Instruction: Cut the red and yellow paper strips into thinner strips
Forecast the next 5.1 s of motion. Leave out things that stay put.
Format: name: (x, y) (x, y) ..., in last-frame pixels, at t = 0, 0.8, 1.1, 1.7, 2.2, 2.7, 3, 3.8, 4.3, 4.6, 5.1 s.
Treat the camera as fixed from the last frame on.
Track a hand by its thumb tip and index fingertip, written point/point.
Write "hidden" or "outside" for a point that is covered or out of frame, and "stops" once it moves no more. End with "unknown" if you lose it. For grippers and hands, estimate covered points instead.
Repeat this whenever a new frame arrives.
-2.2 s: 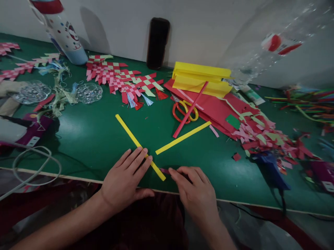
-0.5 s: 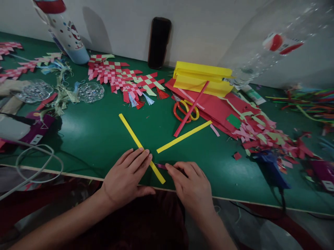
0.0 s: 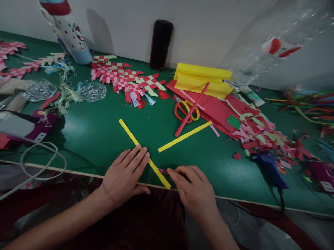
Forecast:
purple craft knife: (171, 173) (171, 171) (172, 169) (169, 168) (170, 170) (168, 170) (170, 167) (169, 165) (165, 169) (165, 168) (163, 165)
yellow paper strip: (145, 153) (144, 154) (145, 154) (144, 154) (147, 157) (146, 157) (146, 157) (147, 157) (147, 162) stops
right hand: (176, 175)/(167, 170) (176, 172)/(167, 168) (177, 170)/(167, 166) (174, 169)/(166, 165) (174, 172)/(166, 168) (171, 170)/(164, 167) (175, 168)/(166, 165) (173, 166)/(165, 163) (170, 171)/(161, 166) (169, 170)/(161, 166) (167, 166)/(159, 162)

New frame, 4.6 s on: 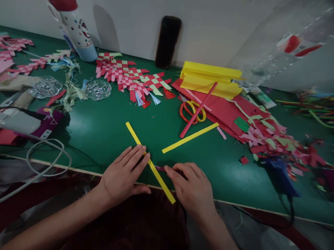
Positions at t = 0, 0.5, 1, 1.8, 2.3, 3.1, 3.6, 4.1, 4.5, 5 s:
purple craft knife: (169, 170) (168, 167) (169, 168) (169, 167) (166, 165) (167, 162) (170, 172) (169, 169) (169, 168) (166, 166)
yellow paper strip: (150, 162) (150, 163) (152, 167) (154, 167) (153, 168) (154, 167) (160, 180) stops
right hand: (174, 172)/(165, 167) (171, 168)/(163, 164) (173, 169)/(165, 164) (173, 167)/(164, 164) (171, 166)/(163, 163) (171, 163)/(162, 158) (174, 173)/(165, 168) (174, 170)/(164, 166) (173, 170)/(164, 166) (170, 167)/(162, 163)

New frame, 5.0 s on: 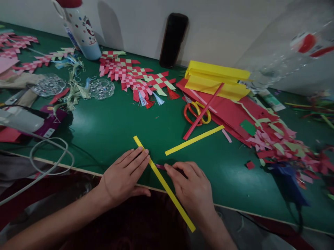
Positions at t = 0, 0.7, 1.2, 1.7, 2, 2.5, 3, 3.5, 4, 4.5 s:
purple craft knife: (169, 169) (171, 172) (170, 171) (170, 167) (167, 165) (170, 171) (168, 167) (168, 164) (167, 161) (168, 168)
yellow paper strip: (164, 183) (163, 192) (164, 192) (165, 192) (166, 193) (174, 195) (176, 196) (177, 196) (179, 197) (175, 202)
left hand: (152, 195)/(150, 158) (152, 196)/(150, 159) (151, 194)/(149, 155) (152, 194)/(149, 155) (152, 195)/(149, 155) (151, 196)/(149, 161) (150, 194)/(149, 158) (150, 194)/(150, 158) (149, 193)/(150, 157) (145, 202)/(156, 170)
right hand: (173, 170)/(165, 165) (176, 173)/(168, 169) (174, 172)/(165, 167) (174, 168)/(165, 164) (170, 166)/(161, 162) (175, 172)/(166, 168) (173, 168)/(164, 164) (172, 165)/(163, 161) (170, 163)/(162, 159) (172, 171)/(163, 165)

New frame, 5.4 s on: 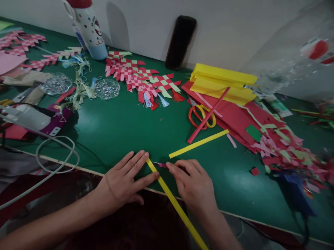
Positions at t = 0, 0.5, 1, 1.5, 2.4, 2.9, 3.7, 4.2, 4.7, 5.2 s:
purple craft knife: (171, 167) (168, 161) (175, 170) (177, 178) (179, 184) (170, 172) (162, 160) (163, 158) (161, 157) (159, 155)
yellow paper strip: (177, 206) (176, 204) (178, 206) (177, 207) (177, 209) (178, 207) (174, 201) (173, 199) stops
left hand: (144, 202)/(159, 173) (144, 203)/(159, 173) (141, 199)/(157, 169) (142, 195)/(151, 168) (143, 197)/(151, 175) (145, 198)/(160, 173) (145, 199)/(159, 175) (143, 201)/(160, 176) stops
right hand: (174, 169)/(165, 164) (174, 165)/(165, 160) (181, 173)/(171, 168) (181, 178)/(172, 172) (183, 182)/(173, 176) (172, 173)/(164, 167) (169, 165)/(160, 160) (172, 164)/(161, 159) (170, 163)/(161, 158) (167, 159)/(158, 156)

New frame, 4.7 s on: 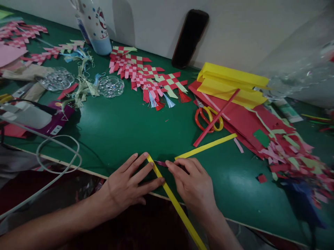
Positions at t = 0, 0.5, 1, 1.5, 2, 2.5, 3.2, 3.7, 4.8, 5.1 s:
purple craft knife: (170, 165) (167, 162) (167, 161) (184, 148) (237, 179) stops
yellow paper strip: (177, 205) (176, 204) (176, 204) (180, 211) (173, 172) (197, 148) (173, 135) (168, 133) (169, 131) (169, 130)
yellow paper strip: hidden hidden hidden hidden hidden (229, 173) (269, 113) (217, 151) stops
yellow paper strip: (206, 147) (206, 147) (206, 147) (206, 147) (206, 147) (206, 147) (206, 147) (206, 147) (244, 164) (275, 172)
left hand: (145, 203)/(165, 180) (144, 203)/(164, 180) (144, 206)/(164, 180) (151, 213)/(165, 178) (149, 164)/(159, 150) (168, 157)/(157, 126) (183, 130)/(184, 128) (175, 126)/(176, 118) (177, 136)/(183, 123) (193, 152)/(194, 139)
right hand: (175, 167)/(165, 162) (172, 164)/(163, 160) (171, 163)/(162, 157) (189, 152)/(186, 140) (190, 189)/(183, 178) (198, 172)/(196, 176) (221, 124)/(212, 123) (213, 132)/(204, 126) (257, 168)/(246, 164) (279, 179)/(265, 161)

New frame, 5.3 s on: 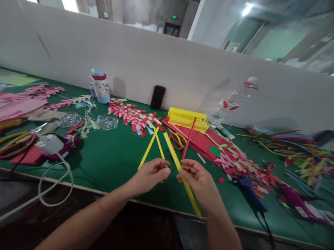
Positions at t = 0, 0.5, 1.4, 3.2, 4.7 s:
purple craft knife: (182, 164) (182, 164) (179, 158) (209, 143) (164, 188)
yellow paper strip: (182, 173) (152, 180) (138, 158) (176, 149) (176, 149)
red paper strip: (188, 140) (188, 140) (188, 140) (202, 138) (136, 160)
left hand: (171, 170)/(170, 167) (154, 167)/(151, 172) (140, 152)/(136, 149) (168, 155)/(169, 151) (141, 159)/(141, 161)
right hand: (179, 168)/(179, 162) (151, 174)/(153, 167) (172, 162)/(169, 155) (196, 147)/(194, 147) (153, 190)/(152, 187)

